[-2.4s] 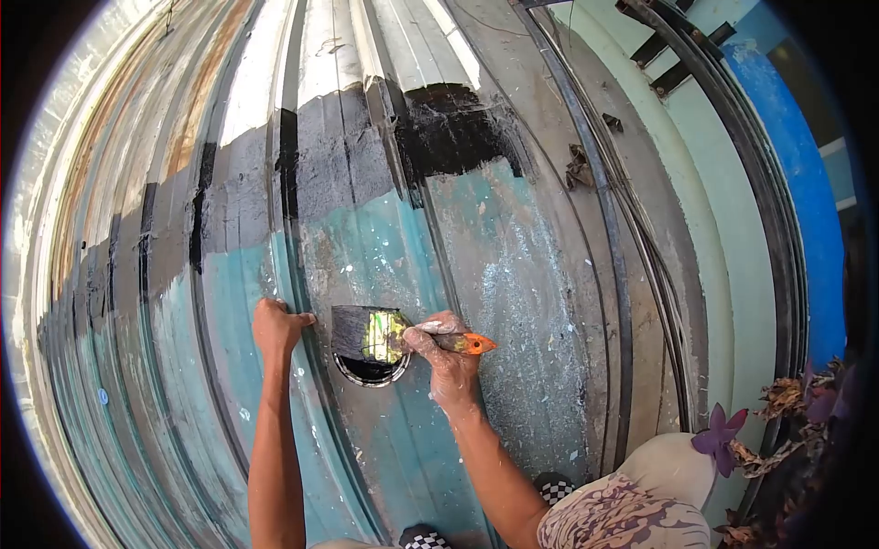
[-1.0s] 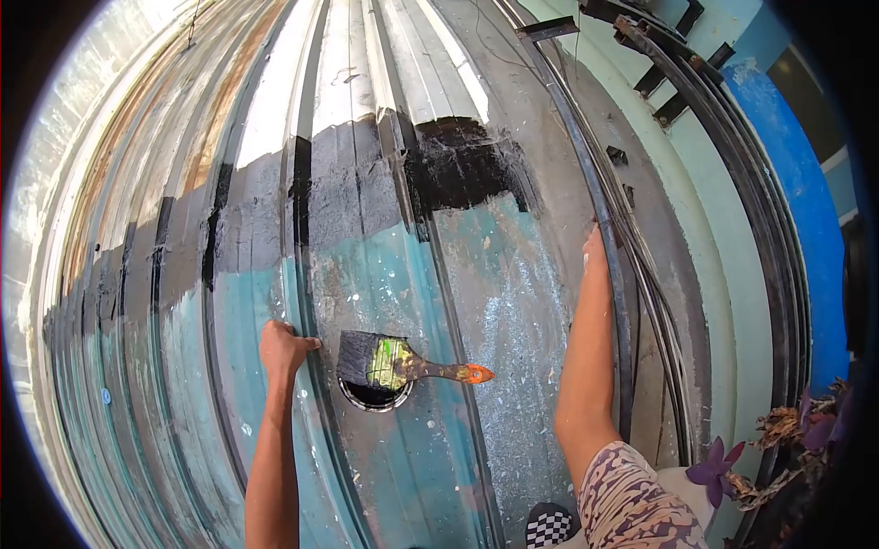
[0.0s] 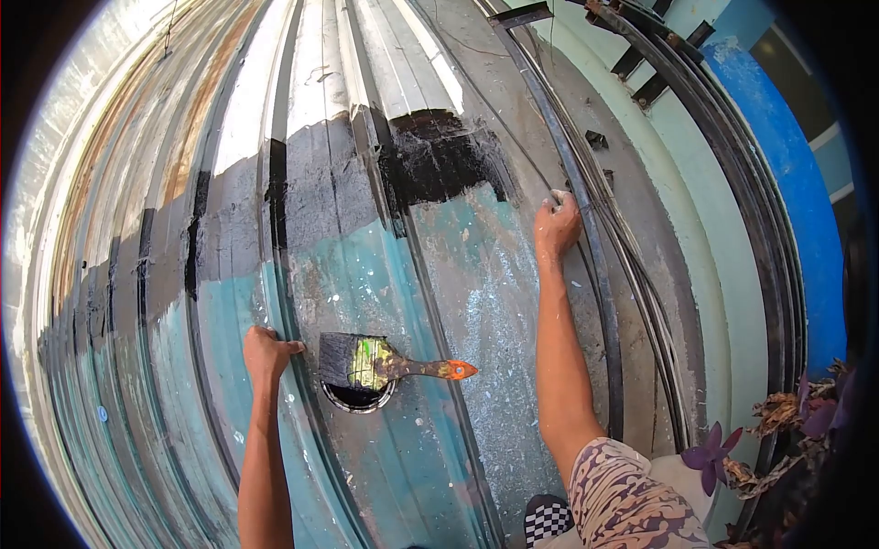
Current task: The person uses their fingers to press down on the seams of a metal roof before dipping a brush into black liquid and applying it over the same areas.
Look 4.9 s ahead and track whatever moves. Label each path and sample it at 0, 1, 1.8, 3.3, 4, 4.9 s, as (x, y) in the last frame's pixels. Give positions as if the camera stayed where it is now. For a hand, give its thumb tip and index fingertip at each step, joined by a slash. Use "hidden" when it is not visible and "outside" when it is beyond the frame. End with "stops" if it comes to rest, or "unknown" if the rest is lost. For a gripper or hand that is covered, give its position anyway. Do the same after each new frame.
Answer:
paintbrush with orange-tipped handle: (385, 364) (385, 364) (398, 339) (375, 362) (423, 337) (477, 245)
right hand: (548, 201)/(556, 193) (485, 220)/(490, 196) (429, 332)/(429, 324) (345, 371)/(353, 364) (438, 323)/(436, 322) (480, 265)/(463, 263)

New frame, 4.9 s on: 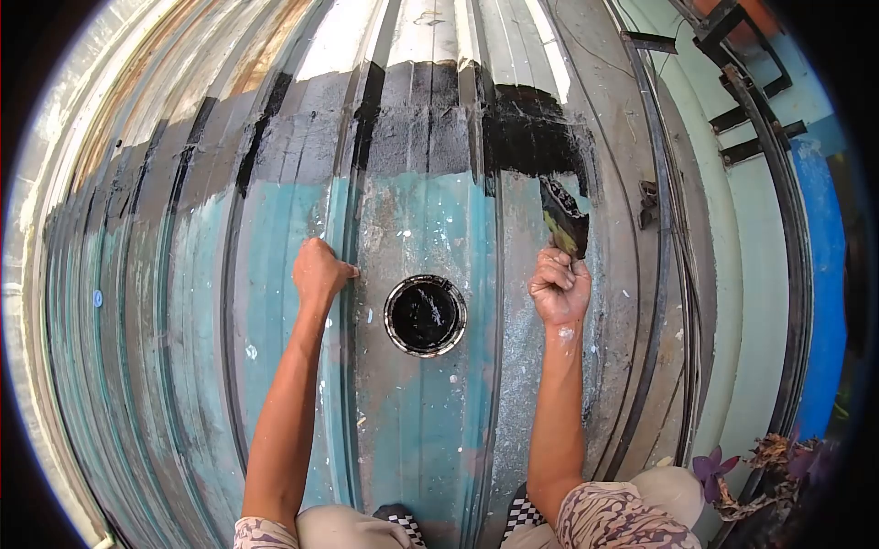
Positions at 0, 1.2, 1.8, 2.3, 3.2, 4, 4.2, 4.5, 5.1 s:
paintbrush with orange-tipped handle: (566, 228) (577, 131) (584, 101) (563, 86) (570, 108) (523, 95) (535, 93) (526, 88) (517, 86)
right hand: (571, 247)/(560, 240) (583, 120)/(588, 127) (582, 87)/(584, 97) (567, 93)/(573, 82) (573, 88)/(576, 88) (534, 81)/(539, 78) (542, 85)/(546, 83) (529, 82)/(535, 78) (525, 76)/(534, 81)

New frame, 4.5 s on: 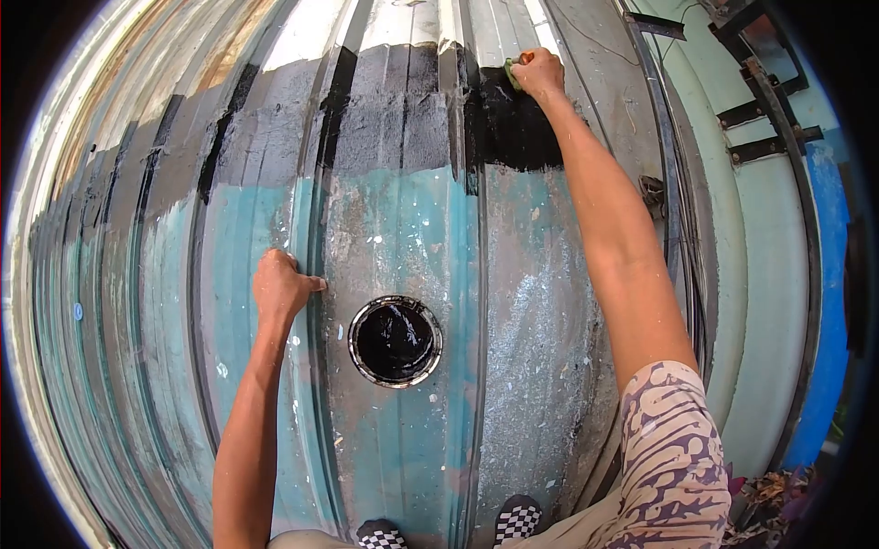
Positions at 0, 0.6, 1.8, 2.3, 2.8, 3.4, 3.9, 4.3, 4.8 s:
paintbrush with orange-tipped handle: (515, 71) (504, 70) (530, 68) (545, 69) (561, 93) (558, 97) (597, 107) (596, 117) (588, 145)
right hand: (518, 65)/(525, 60) (513, 59)/(524, 64) (536, 79)/(532, 76) (534, 82)/(535, 83) (557, 99)/(558, 97) (554, 104)/(555, 105) (606, 87)/(612, 90) (597, 101)/(600, 103) (590, 121)/(592, 114)

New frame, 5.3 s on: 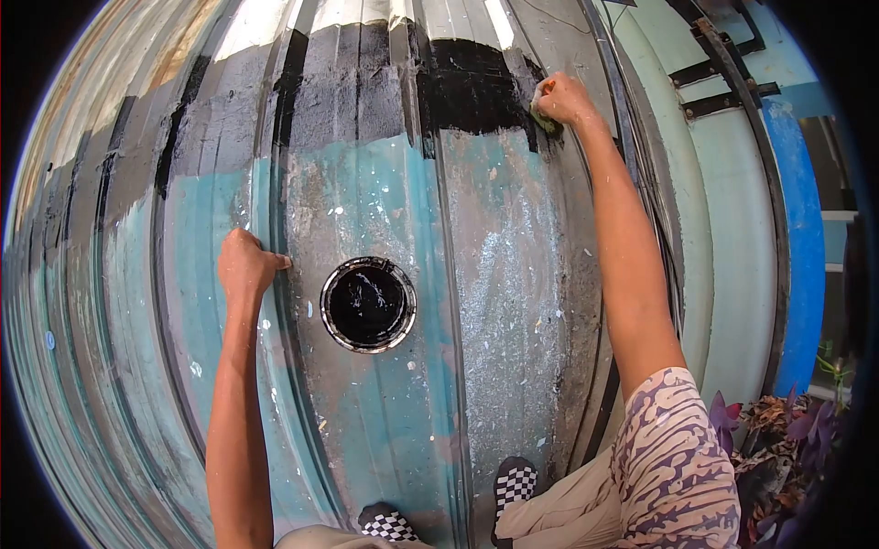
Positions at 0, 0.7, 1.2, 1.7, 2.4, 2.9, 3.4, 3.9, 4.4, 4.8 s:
paintbrush with orange-tipped handle: (544, 113) (544, 99) (524, 64) (539, 90) (554, 90) (556, 109) (563, 129) (562, 129) (538, 66) (532, 63)
right hand: (545, 93)/(541, 87) (545, 80)/(542, 77) (522, 57)/(519, 52) (543, 82)/(534, 78) (558, 76)/(560, 76) (555, 79)/(559, 77) (560, 106)/(564, 100) (558, 100)/(561, 100) (537, 65)/(536, 60) (532, 55)/(528, 53)

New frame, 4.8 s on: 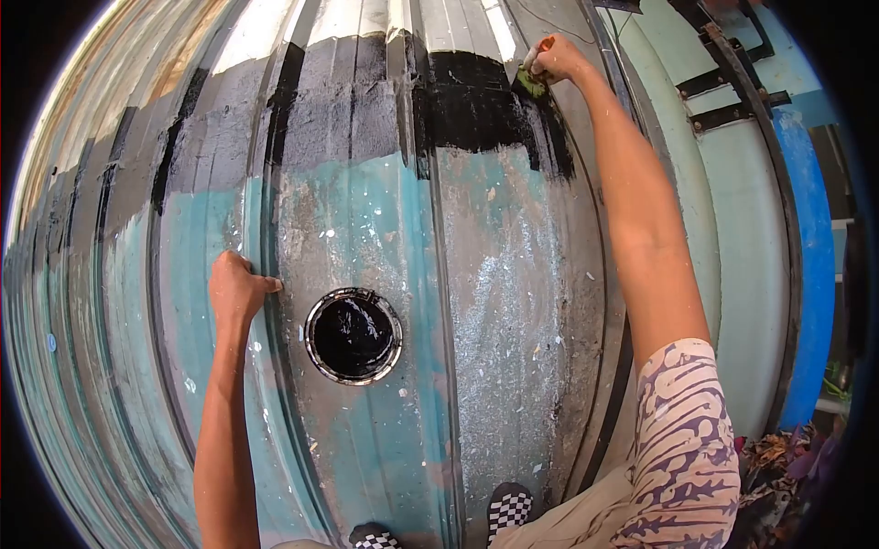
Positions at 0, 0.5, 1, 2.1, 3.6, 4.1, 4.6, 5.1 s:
paintbrush with orange-tipped handle: (533, 75) (527, 47) (526, 60) (521, 95) (501, 61) (496, 44) (522, 90) (529, 108)
right hand: (533, 67)/(529, 65) (531, 46)/(528, 39) (531, 54)/(529, 49) (520, 86)/(514, 86) (498, 62)/(498, 56) (486, 49)/(499, 45) (525, 65)/(529, 59) (532, 90)/(532, 87)

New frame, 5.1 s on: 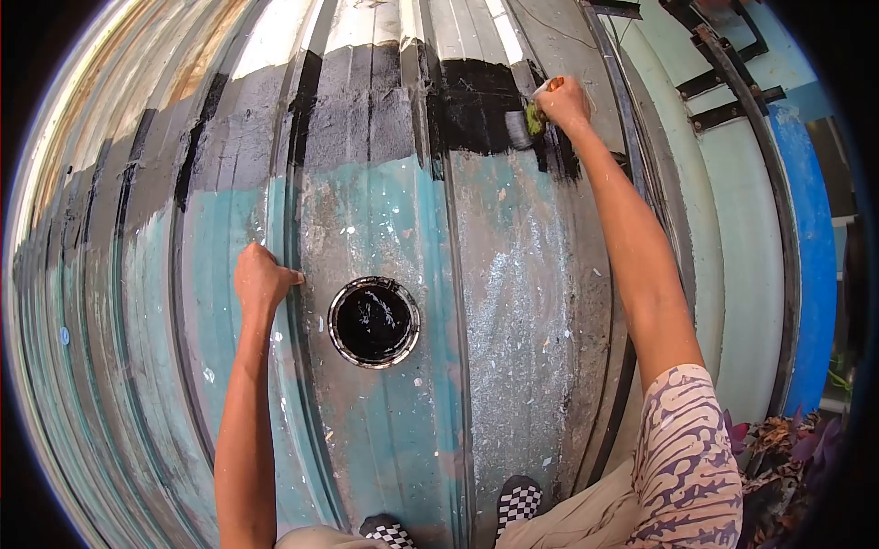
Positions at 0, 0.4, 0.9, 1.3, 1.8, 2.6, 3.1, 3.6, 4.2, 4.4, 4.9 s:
paintbrush with orange-tipped handle: (536, 113) (499, 65) (526, 64) (483, 74) (472, 61) (491, 69) (512, 64) (524, 61) (520, 72) (505, 93) (530, 102)
right hand: (538, 95)/(538, 93) (505, 69)/(503, 62) (517, 56)/(527, 60) (490, 60)/(499, 61) (481, 57)/(491, 54) (495, 70)/(489, 67) (507, 64)/(504, 59) (521, 61)/(519, 60) (520, 76)/(519, 69) (507, 93)/(504, 91) (527, 104)/(525, 100)

